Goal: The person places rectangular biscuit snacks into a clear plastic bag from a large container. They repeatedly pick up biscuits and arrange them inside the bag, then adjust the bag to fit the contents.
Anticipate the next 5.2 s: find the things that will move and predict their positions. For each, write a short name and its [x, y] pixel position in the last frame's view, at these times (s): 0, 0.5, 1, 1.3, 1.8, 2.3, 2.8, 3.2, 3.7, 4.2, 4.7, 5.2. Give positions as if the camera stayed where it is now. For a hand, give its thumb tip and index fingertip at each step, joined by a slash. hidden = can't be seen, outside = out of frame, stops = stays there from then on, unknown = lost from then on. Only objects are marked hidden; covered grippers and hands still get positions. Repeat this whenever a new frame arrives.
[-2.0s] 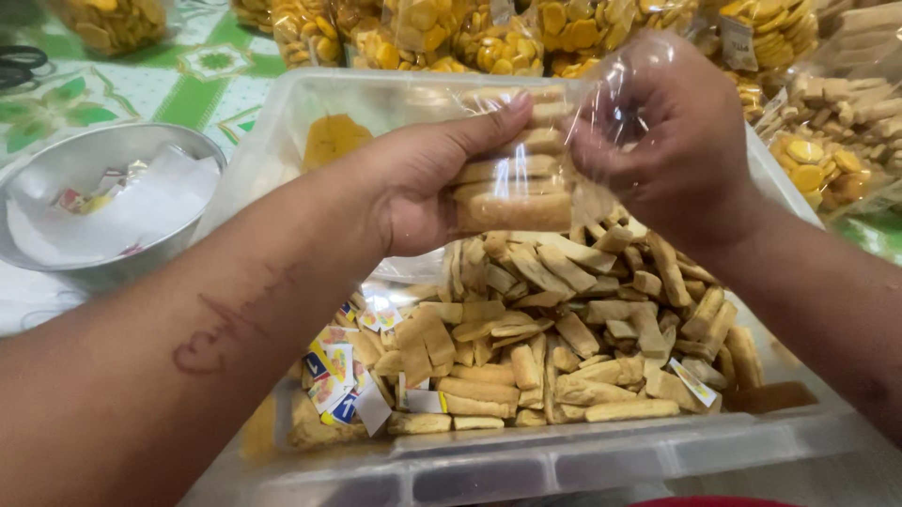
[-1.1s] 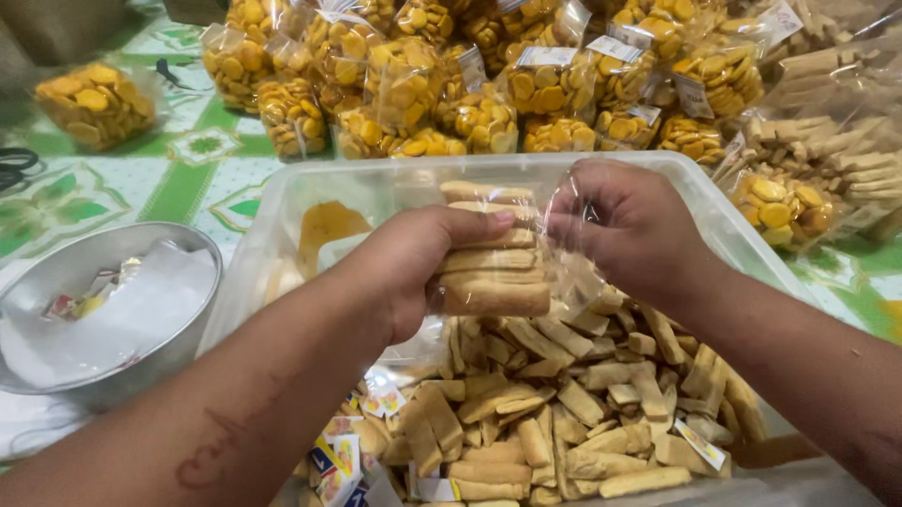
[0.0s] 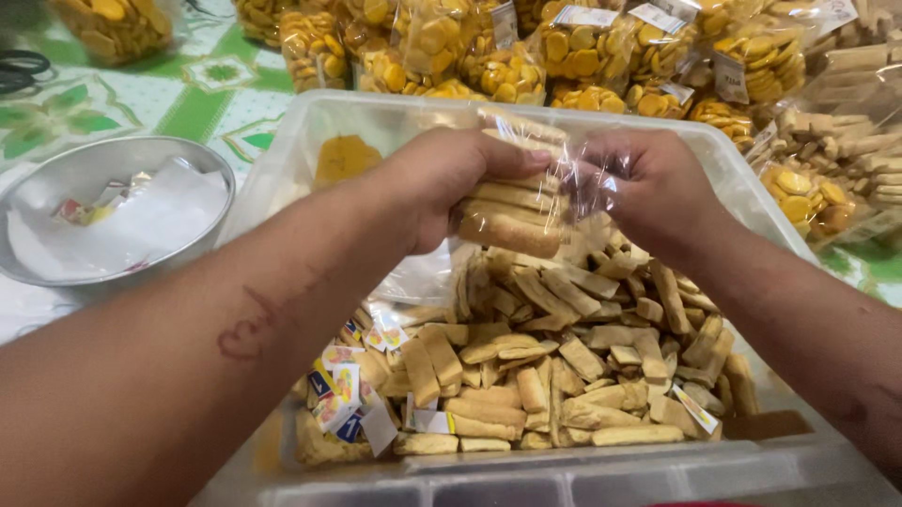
clear plastic bag of biscuit sticks: [521, 186] [523, 180] [518, 176] [526, 187] [530, 190] [520, 196] [517, 181] [513, 208] [502, 185] [493, 175] [489, 158] [487, 149]
long rectangular biscuit stick: hidden hidden hidden hidden hidden hidden hidden hidden hidden hidden [628, 154] [593, 118]
left hand: [541, 153]/[543, 162] [539, 152]/[547, 164] [528, 155]/[539, 152] [535, 173]/[546, 160] [532, 167]/[542, 177] [528, 151]/[542, 170] [528, 138]/[522, 158] [522, 169]/[528, 190] [514, 150]/[511, 169] [499, 129]/[503, 150] [474, 110]/[483, 137] [473, 98]/[486, 127]
right hand: [575, 165]/[562, 179] [556, 158]/[551, 174] [560, 163]/[558, 174] [572, 159]/[569, 168] [569, 150]/[554, 164] [550, 158]/[531, 173] [555, 175]/[549, 181] [548, 201]/[541, 211] [617, 184]/[623, 195] [617, 313]/[586, 279] [666, 102]/[643, 127] [638, 106]/[622, 102]

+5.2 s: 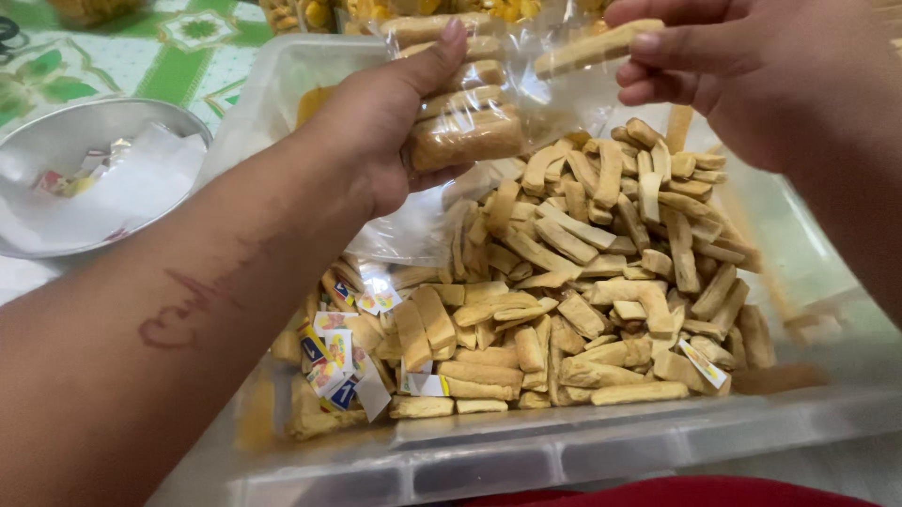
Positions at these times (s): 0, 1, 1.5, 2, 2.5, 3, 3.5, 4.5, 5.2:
clear plastic bag of biscuit sticks: [476, 92] [480, 121] [482, 132] [488, 127] [502, 134] [478, 114] [542, 87] [530, 99] [540, 232]
long rectangular biscuit stick: [599, 46] [553, 96] [544, 123] [545, 100] [555, 100] [600, 148] hidden hidden hidden
left hand: [455, 28]/[475, 66] [477, 75]/[484, 95] [514, 113]/[510, 103] [502, 85]/[490, 83] [498, 76]/[515, 102] [455, 58]/[469, 76] [517, 87]/[449, 43] [465, 6]/[507, 60] [518, 200]/[509, 208]
right hand: [653, 27]/[634, 23] [583, 118]/[564, 105] [567, 153]/[544, 127] [596, 91]/[557, 79] [604, 110]/[612, 98] [640, 137]/[618, 135] [568, 114]/[552, 105] [580, 135]/[558, 121] [564, 191]/[538, 186]

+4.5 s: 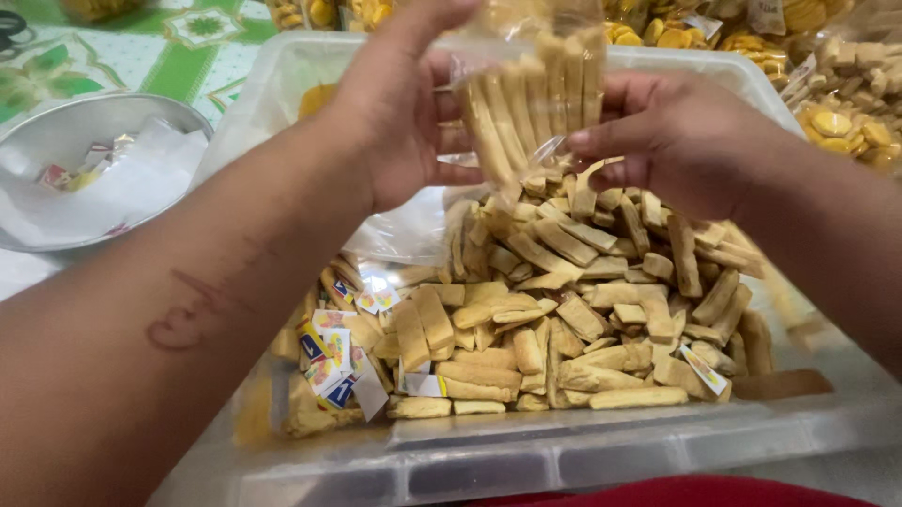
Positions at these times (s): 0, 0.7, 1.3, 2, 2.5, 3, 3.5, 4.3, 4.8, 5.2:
clear plastic bag of biscuit sticks: [533, 99] [540, 232] [546, 187] [536, 189] [538, 220] [550, 112] [540, 110] [529, 95] [525, 100] [522, 92]
left hand: [469, 3]/[510, 59] [519, 200]/[508, 207] [520, 174]/[512, 183] [537, 179]/[514, 195] [549, 137]/[551, 154] [510, 99]/[520, 131] [498, 88]/[522, 133] [499, 65]/[510, 79] [514, 71]/[522, 84] [518, 84]/[523, 91]
right hand: [581, 136]/[560, 121] [565, 191]/[538, 186] [575, 167]/[547, 165] [569, 144]/[552, 115] [548, 138]/[533, 162] [600, 67]/[581, 74] [622, 101]/[607, 108] [585, 75]/[580, 64] [577, 98]/[569, 67] [590, 73]/[579, 74]

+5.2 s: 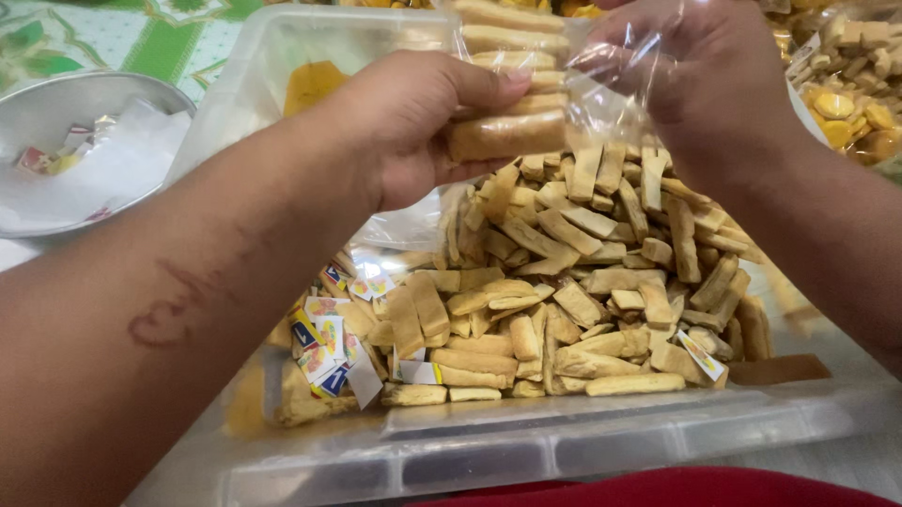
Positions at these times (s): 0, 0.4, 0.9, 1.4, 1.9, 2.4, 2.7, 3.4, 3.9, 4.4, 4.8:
clear plastic bag of biscuit sticks: [524, 82] [524, 70] [543, 64] [546, 68] [533, 66] [525, 92] [519, 92] [528, 97] [503, 125] [518, 92] [511, 159]
rectangular biscuit stick: hidden hidden hidden hidden hidden hidden hidden hidden [644, 110] [602, 210] [602, 210]
left hand: [520, 73]/[525, 81] [523, 67]/[504, 14] [538, 117]/[509, 68] [525, 118]/[521, 81] [510, 85]/[503, 68] [506, 129]/[520, 135] [514, 132]/[525, 137] [518, 131]/[519, 136] [479, 74]/[488, 94] [491, 18]/[505, 41] [519, 81]/[493, 67]
right hand: [594, 62]/[583, 63] [589, 71]/[580, 55] [585, 68]/[565, 70] [569, 103]/[565, 105] [590, 83]/[582, 84] [560, 122]/[563, 133] [554, 124]/[562, 135] [581, 127]/[577, 127] [684, 70]/[680, 95] [642, 73]/[618, 72] [634, 145]/[615, 155]

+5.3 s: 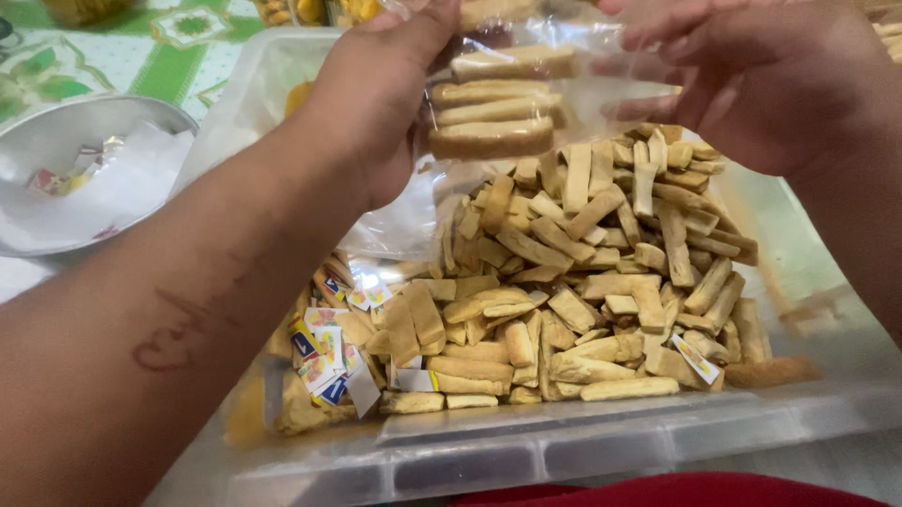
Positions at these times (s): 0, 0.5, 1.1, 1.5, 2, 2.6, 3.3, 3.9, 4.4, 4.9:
clear plastic bag of biscuit sticks: [507, 85] [513, 108] [534, 121] [528, 81] [521, 97] [515, 82] [516, 114] [519, 114] [523, 113] [508, 140]
left hand: outside/[472, 18] [495, 18]/[516, 56] [522, 49]/[549, 80] [519, 64]/[532, 85] [514, 60]/[504, 62] [525, 51]/[514, 34] [490, 47]/[519, 84] [482, 37]/[516, 73] [491, 44]/[513, 74] [487, 72]/[501, 93]
right hand: [674, 40]/[649, 30] [595, 95]/[580, 75] [591, 71]/[588, 60] [612, 52]/[613, 22] [564, 124]/[544, 60] [553, 123]/[556, 136] [576, 135]/[567, 120] [559, 138]/[561, 127] [585, 84]/[564, 77] [617, 108]/[605, 117]

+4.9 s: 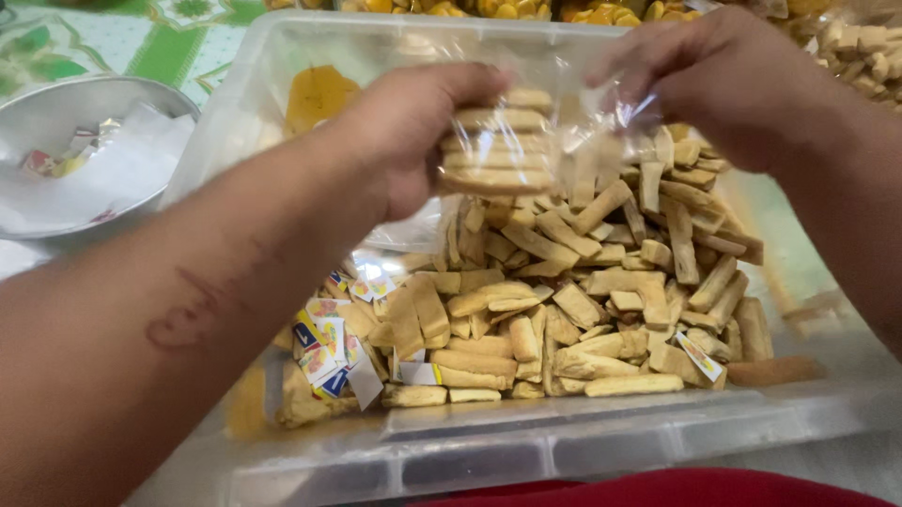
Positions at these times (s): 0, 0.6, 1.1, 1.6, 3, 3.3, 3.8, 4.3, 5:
clear plastic bag of biscuit sticks: [514, 134] [488, 89] [487, 80] [535, 88] [490, 93] [485, 73] [525, 96] [526, 122] [503, 128]
rectangular biscuit stick: hidden [591, 165] [624, 22] [570, 7] hidden hidden hidden hidden hidden
rectangular biscuit stick: hidden hidden hidden hidden [591, 152] [659, 8] [547, 15] hidden hidden
left hand: [496, 64]/[509, 86] [450, 12]/[469, 34] outside/[468, 27] [503, 3]/[524, 52] [454, 10]/[473, 40] [429, 7]/[467, 28] [491, 11]/[516, 38] [525, 39]/[545, 64] [502, 48]/[516, 71]
right hand: [624, 104]/[612, 112] [603, 161]/[593, 141] [686, 16]/[678, 12] [631, 23]/[624, 25] [600, 147]/[588, 138] [691, 11]/[671, 29] [616, 27]/[623, 22] [579, 51]/[591, 57] [578, 86]/[549, 75]

